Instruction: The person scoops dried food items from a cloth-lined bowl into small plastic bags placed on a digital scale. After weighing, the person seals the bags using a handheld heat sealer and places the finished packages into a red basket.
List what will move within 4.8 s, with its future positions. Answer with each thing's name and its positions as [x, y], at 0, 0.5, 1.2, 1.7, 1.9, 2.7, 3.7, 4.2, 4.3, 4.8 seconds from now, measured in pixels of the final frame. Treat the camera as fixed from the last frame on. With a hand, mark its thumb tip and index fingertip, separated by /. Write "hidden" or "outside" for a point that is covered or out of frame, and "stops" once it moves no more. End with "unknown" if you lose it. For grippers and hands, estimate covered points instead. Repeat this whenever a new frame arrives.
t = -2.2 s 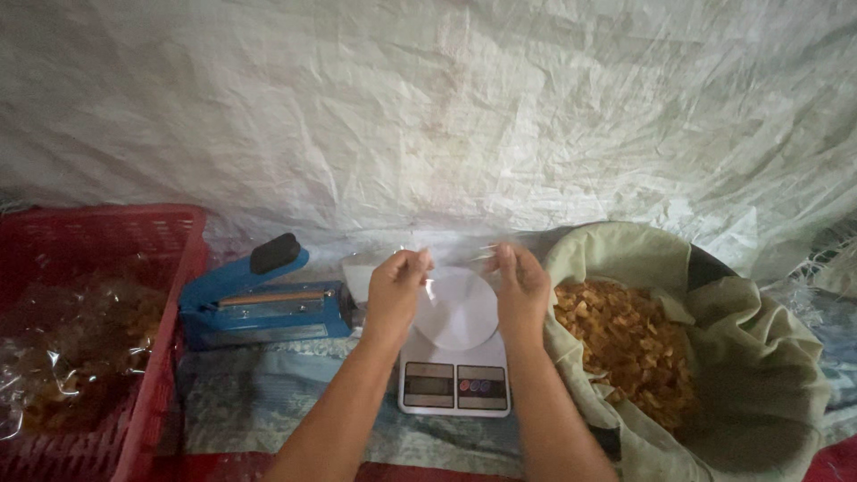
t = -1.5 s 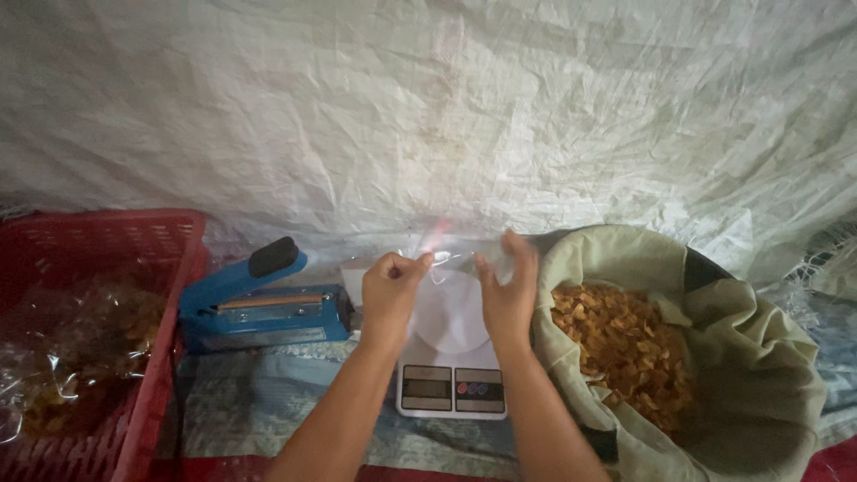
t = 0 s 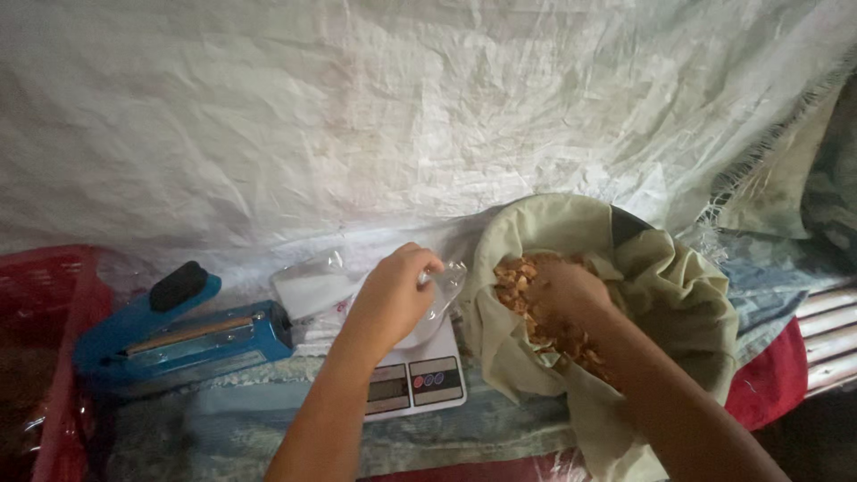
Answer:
small clear plastic bag: [443, 289] [444, 302] [462, 295] [458, 294] [457, 293] [460, 293] [473, 297] [476, 297] [478, 300] [468, 289]
left hand: [429, 285]/[437, 270] [442, 303]/[448, 280] [447, 297]/[461, 274] [443, 301]/[455, 276] [443, 299]/[455, 274] [445, 296]/[456, 276] [461, 303]/[474, 280] [465, 307]/[476, 281] [467, 307]/[478, 281] [459, 301]/[464, 275]
right hand: [534, 300]/[536, 291] [473, 298]/[445, 274] [582, 298]/[570, 285] [554, 287]/[555, 279] [543, 317]/[536, 289] [571, 302]/[560, 292] [574, 279]/[562, 273] [558, 276]/[548, 267] [544, 279]/[535, 266] [516, 269]/[512, 266]

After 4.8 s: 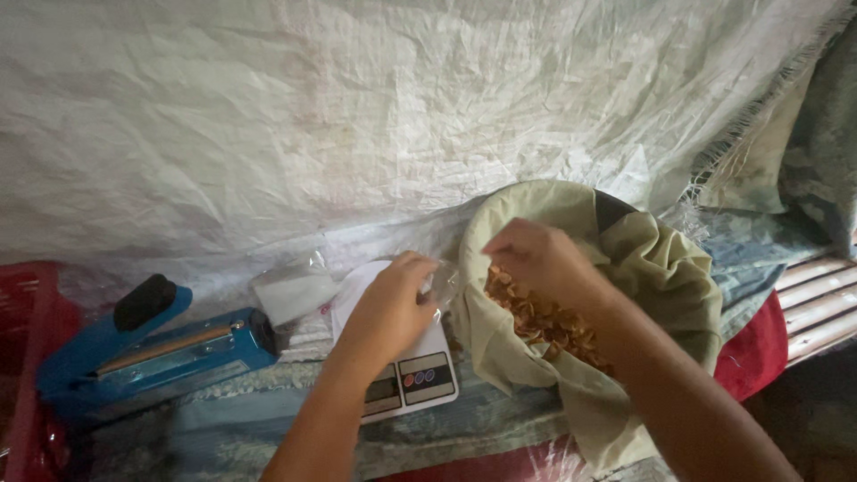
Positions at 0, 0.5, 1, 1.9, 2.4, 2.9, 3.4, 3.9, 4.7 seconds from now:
right hand: [491, 261]/[487, 258] [525, 273]/[529, 270] [464, 273]/[456, 264] [457, 283]/[443, 269] [535, 314]/[544, 306] [530, 306]/[534, 294] [506, 282]/[499, 273] [514, 273]/[509, 273] [518, 277]/[513, 276]

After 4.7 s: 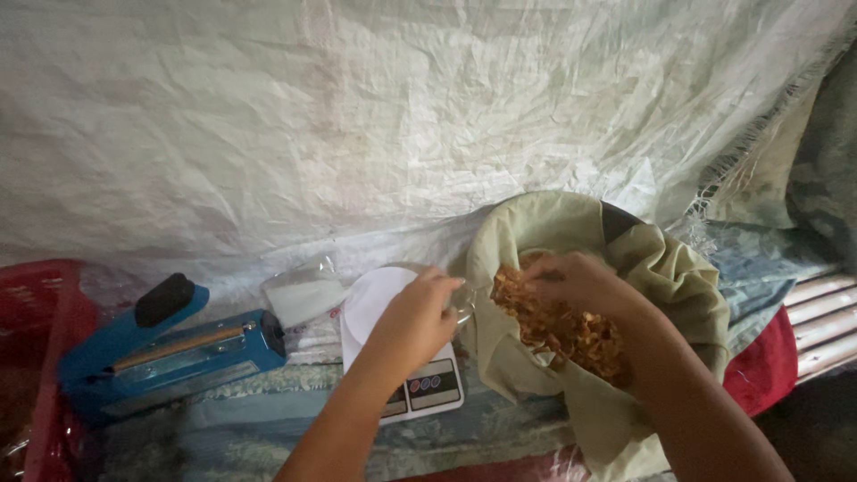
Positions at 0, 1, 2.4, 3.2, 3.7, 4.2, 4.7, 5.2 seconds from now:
small clear plastic bag: [462, 301] [444, 291] [444, 289] [450, 289] [453, 289] [456, 291] stops
pale green cloth liner: [659, 281] [659, 281] [659, 281] [657, 282] [634, 270] [661, 287] stops
left hand: [451, 309]/[459, 282] [432, 301]/[436, 274] [432, 299]/[438, 269] [436, 299]/[442, 271] [441, 297]/[447, 271] [443, 301]/[447, 274] stops
right hand: [530, 287]/[525, 285] [538, 335]/[517, 314] [525, 253]/[518, 242] [562, 268]/[562, 262] [608, 228]/[613, 228] [565, 260]/[569, 258] [552, 300]/[547, 289] [591, 280]/[585, 260]

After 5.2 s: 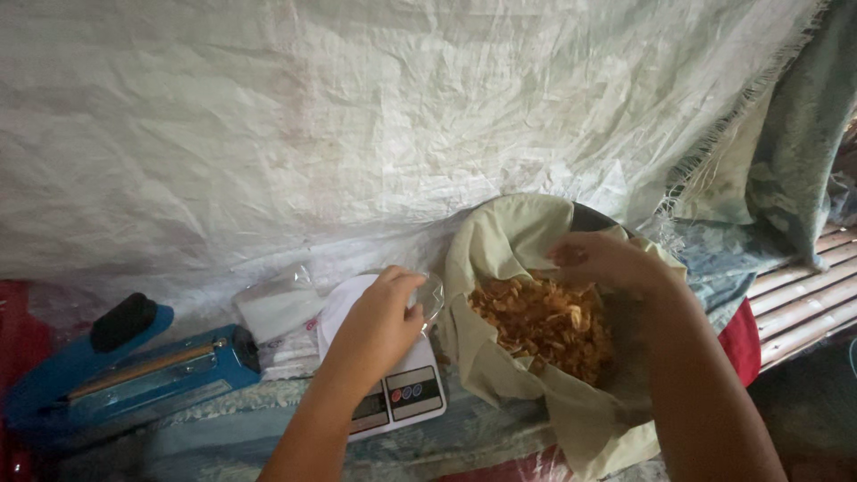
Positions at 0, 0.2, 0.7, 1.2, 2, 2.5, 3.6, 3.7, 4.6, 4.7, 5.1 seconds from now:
small clear plastic bag: [428, 300] [429, 299] [431, 299] [436, 305] [431, 300] [411, 284] [426, 291] [431, 295] [419, 287] [421, 289] [429, 293]
left hand: [417, 308]/[422, 280] [417, 307]/[421, 281] [418, 308]/[425, 278] [423, 313]/[428, 286] [434, 318]/[420, 308] [407, 301]/[407, 262] [415, 303]/[422, 267] [420, 306]/[429, 271] [407, 300]/[414, 264] [408, 301]/[417, 263] [418, 306]/[426, 273]
right hand: [558, 276]/[551, 257] [554, 277]/[546, 261] [528, 296]/[524, 289] [509, 295]/[511, 287] [467, 292]/[461, 282] [482, 270]/[463, 265] [538, 299]/[541, 292] [528, 292]/[531, 285] [543, 287]/[549, 282] [528, 277]/[535, 270] [530, 281]/[537, 277]

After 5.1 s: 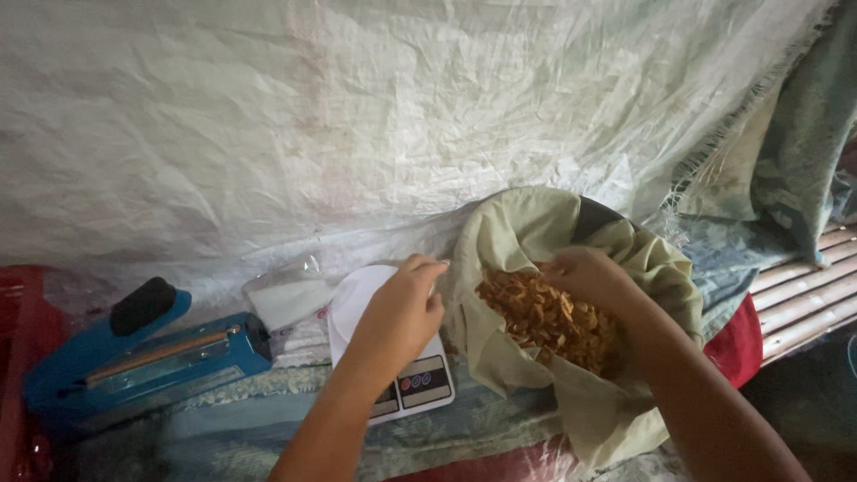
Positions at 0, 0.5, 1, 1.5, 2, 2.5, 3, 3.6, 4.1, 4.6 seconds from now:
small clear plastic bag: [446, 287] [451, 297] [449, 291] [450, 295] [456, 301] [447, 287] [450, 291] [453, 290] [453, 298] [451, 291]
left hand: [435, 299]/[443, 267] [451, 305]/[451, 280] [439, 298]/[445, 264] [443, 301]/[449, 267] [458, 310]/[457, 284] [446, 303]/[447, 270] [445, 302]/[448, 270] [446, 305]/[449, 270] [448, 306]/[453, 276] [446, 302]/[451, 269]
right hand: [542, 278]/[548, 274] [466, 273]/[461, 265] [599, 311]/[601, 308] [571, 311]/[575, 296] [523, 285]/[516, 274] [529, 274]/[521, 267] [575, 301]/[571, 292] [504, 271]/[501, 258] [526, 275]/[524, 266] [532, 297]/[508, 283]

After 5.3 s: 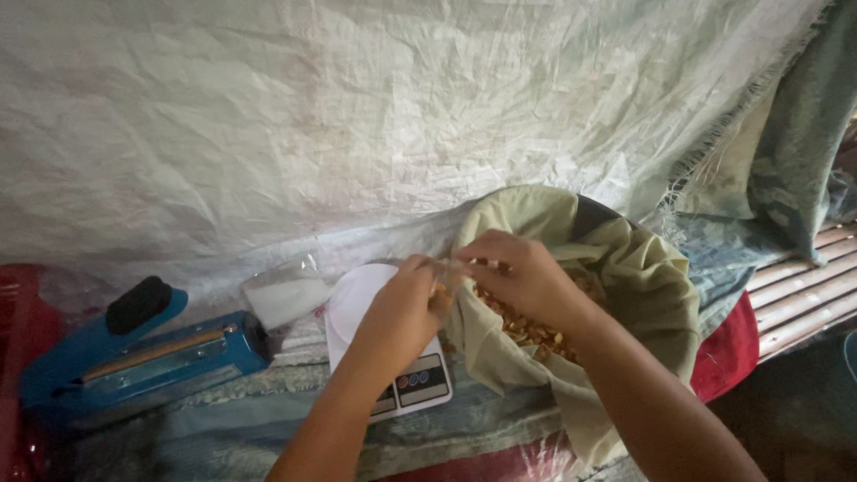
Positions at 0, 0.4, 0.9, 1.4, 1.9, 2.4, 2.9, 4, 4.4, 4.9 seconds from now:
left hand: [445, 304]/[440, 286] [431, 294]/[434, 260] [432, 293]/[437, 261] [433, 297]/[439, 263] [451, 307]/[456, 276] [447, 303]/[450, 272] [439, 299]/[445, 269] [453, 304]/[456, 276] [438, 293]/[441, 262] [440, 296]/[442, 263]
right hand: [466, 272]/[458, 255] [481, 297]/[484, 284] [555, 269]/[550, 268] [543, 286]/[543, 283] [542, 283]/[538, 281] [531, 277]/[528, 266] [511, 253]/[506, 248] [514, 265]/[507, 258] [503, 260]/[499, 260] [551, 303]/[540, 293]

